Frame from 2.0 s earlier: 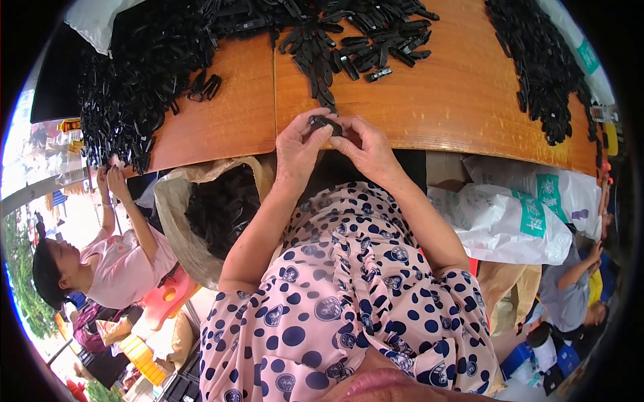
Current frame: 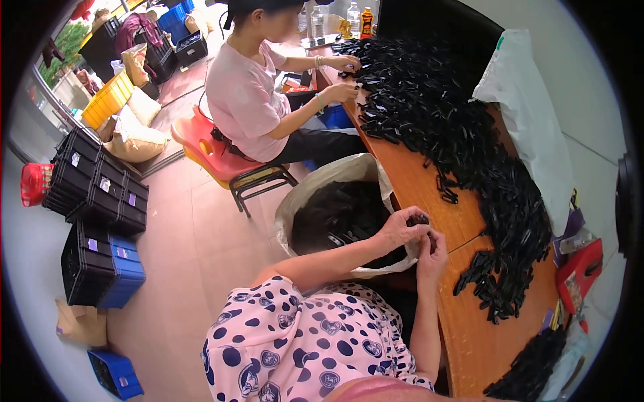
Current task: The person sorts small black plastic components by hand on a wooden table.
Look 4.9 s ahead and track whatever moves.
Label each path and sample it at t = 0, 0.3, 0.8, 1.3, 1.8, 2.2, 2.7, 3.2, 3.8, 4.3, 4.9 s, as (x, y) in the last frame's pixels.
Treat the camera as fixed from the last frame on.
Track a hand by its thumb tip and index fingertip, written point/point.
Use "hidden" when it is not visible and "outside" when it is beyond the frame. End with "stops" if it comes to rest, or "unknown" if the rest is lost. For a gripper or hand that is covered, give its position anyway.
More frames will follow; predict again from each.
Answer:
black plastic clip: (419, 221) (408, 218) (403, 223) (384, 198) hidden hidden hidden hidden hidden hidden hidden
black plastic clip body: hidden hidden hidden hidden (468, 217) (462, 212) (462, 221) (459, 277) (463, 284) (450, 281) hidden
black oval plastic piece: hidden hidden hidden hidden hidden (478, 316) (480, 314) (473, 297) (462, 290) (449, 289) (450, 277)
left hand: (429, 225)/(430, 220) (418, 223)/(419, 219) (407, 227)/(407, 224) (388, 202)/(395, 191) (460, 215)/(466, 210) (458, 211)/(466, 204) (458, 231)/(462, 219) (456, 282)/(464, 275) (458, 294)/(465, 285) (455, 283)/(457, 280) (462, 246)/(467, 244)
right hand: (425, 235)/(428, 231) (414, 231)/(420, 227) (397, 241)/(401, 235) (456, 299)/(458, 296) (477, 310)/(483, 306) (476, 320)/(480, 317) (476, 316)/(479, 312) (470, 300)/(476, 294) (456, 301)/(468, 295) (443, 292)/(448, 292) (474, 292)/(482, 290)

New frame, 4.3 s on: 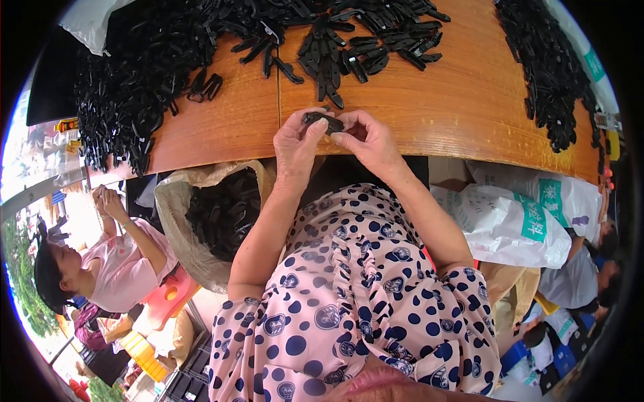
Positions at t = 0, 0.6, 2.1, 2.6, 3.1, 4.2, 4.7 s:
black plastic clip body: (320, 121) hidden (276, 116) (249, 149) hidden hidden hidden
black oval plastic piece: (333, 125) (315, 119) stops
left hand: (323, 120)/(323, 111) (285, 77)/(285, 68) (285, 118)/(279, 104) (253, 155)/(245, 140) (234, 122)/(227, 106) (316, 95)/(314, 86) (305, 95)/(306, 87)
right hand: (333, 137)/(339, 123) (367, 73)/(369, 60) (295, 128)/(298, 107) (267, 163)/(281, 149) (389, 63)/(382, 51) (319, 99)/(318, 92) (310, 116)/(317, 114)

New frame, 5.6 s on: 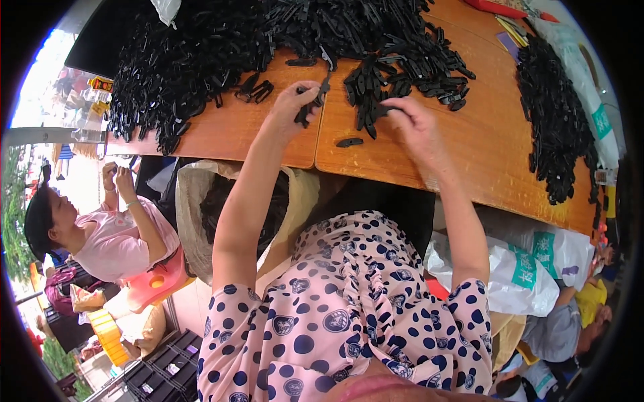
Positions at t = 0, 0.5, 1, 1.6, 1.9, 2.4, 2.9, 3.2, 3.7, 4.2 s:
black plastic clip body: (308, 104) (339, 134) (344, 123) (234, 156) (241, 170) (231, 184) (252, 168) (252, 173) (250, 176) (262, 167)
black oval plastic piece: (385, 110) (363, 124) hidden hidden hidden (249, 182) (269, 169) (267, 175) (270, 169) (278, 167)
left hand: (315, 90)/(316, 89) (339, 116)/(356, 113) (332, 125)/(340, 117) (234, 148)/(239, 140) (243, 162)/(245, 154) (226, 185)/(228, 172) (237, 171)/(246, 152) (240, 178)/(248, 155) (265, 177)/(257, 164) (271, 178)/(263, 162)
right hand: (393, 113)/(386, 105) (365, 135)/(364, 122) (357, 129)/(352, 120) (252, 150)/(248, 147) (254, 165)/(250, 153) (244, 190)/(252, 179) (265, 181)/(274, 168) (263, 188)/(268, 173) (273, 183)/(274, 169) (287, 181)/(290, 169)

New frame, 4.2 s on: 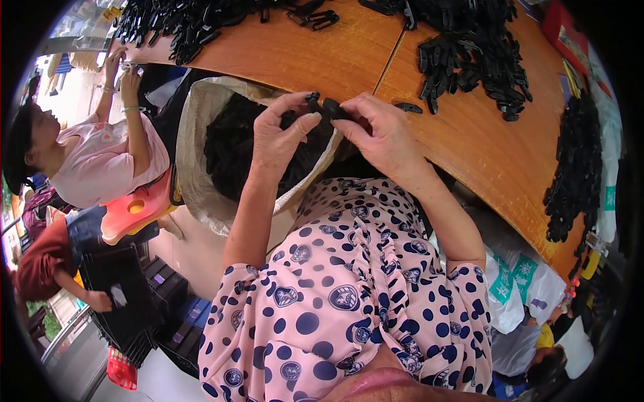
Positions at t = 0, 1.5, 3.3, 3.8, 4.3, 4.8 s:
black oval plastic piece: hidden hidden hidden hidden (501, 82) (490, 70)
left hand: (318, 118)/(313, 97) (287, 88)/(291, 66) (423, 77)/(423, 70) (389, 11)/(403, 4) (397, 14)/(399, 9) (439, 58)/(437, 40)
right hand: (340, 127)/(345, 115) (449, 85)/(457, 77) (416, 96)/(423, 91) (480, 96)/(476, 82) (492, 80)/(496, 74) (491, 69)/(488, 53)

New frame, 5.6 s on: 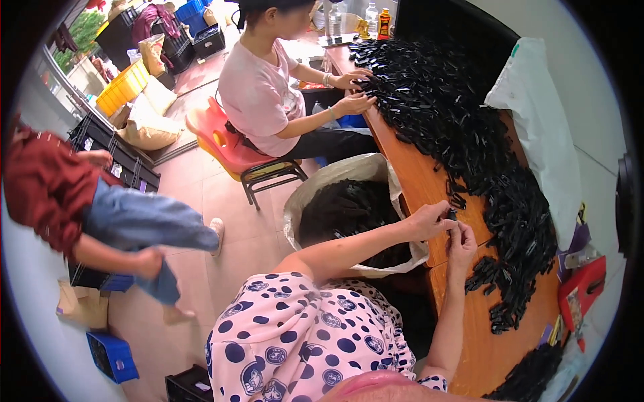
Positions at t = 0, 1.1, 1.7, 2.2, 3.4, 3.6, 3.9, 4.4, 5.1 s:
black plastic clip body: hidden hidden (477, 237) (480, 268) hidden hidden hidden hidden hidden
black oval plastic piece: hidden hidden hidden (500, 343) (495, 347) (494, 342) (493, 330) (509, 294) (490, 299)
black plastic clip body: hidden hidden hidden hidden hidden hidden (484, 231) (487, 270) (475, 279)
left hand: (451, 221)/(448, 214) (425, 217)/(432, 212) (478, 235)/(481, 226) (475, 273)/(485, 263) (484, 226)/(491, 232) (484, 221)/(492, 229) (476, 217)/(485, 228) (486, 282)/(489, 270) (478, 288)/(478, 283)
right hand: (455, 224)/(453, 222) (479, 311)/(484, 309) (493, 326)/(499, 323) (483, 286)/(489, 286) (487, 343)/(491, 347) (486, 343)/(487, 346) (484, 330)/(487, 332) (492, 288)/(495, 290) (471, 293)/(477, 295)

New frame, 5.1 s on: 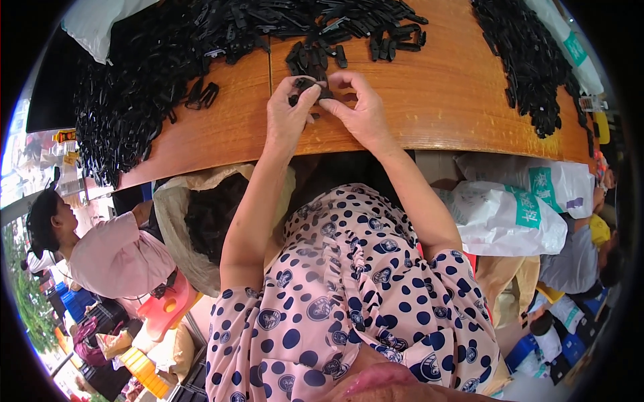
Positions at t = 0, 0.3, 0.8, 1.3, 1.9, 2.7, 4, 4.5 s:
black plastic clip body: hidden hidden hidden hidden (300, 62) (265, 114) hidden hidden
black oval plastic piece: hidden hidden hidden (383, 47) (322, 59) (282, 119) hidden hidden
black plastic clip body: hidden hidden hidden hidden hidden hidden (317, 56) (365, 61)
black oval plastic piece: hidden hidden hidden hidden hidden hidden (387, 49) (371, 67)
left hand: (319, 87)/(315, 81) (305, 91)/(304, 83) (200, 151)/(196, 138) (217, 57)/(213, 51) (298, 66)/(295, 50) (272, 117)/(269, 105) (308, 37)/(318, 44) (369, 41)/(364, 52)
right hand: (325, 98)/(332, 88) (311, 107)/(315, 100) (393, 51)/(383, 41) (390, 51)/(390, 39) (329, 62)/(323, 51) (281, 129)/(287, 119) (391, 57)/(385, 54) (381, 73)/(375, 59)

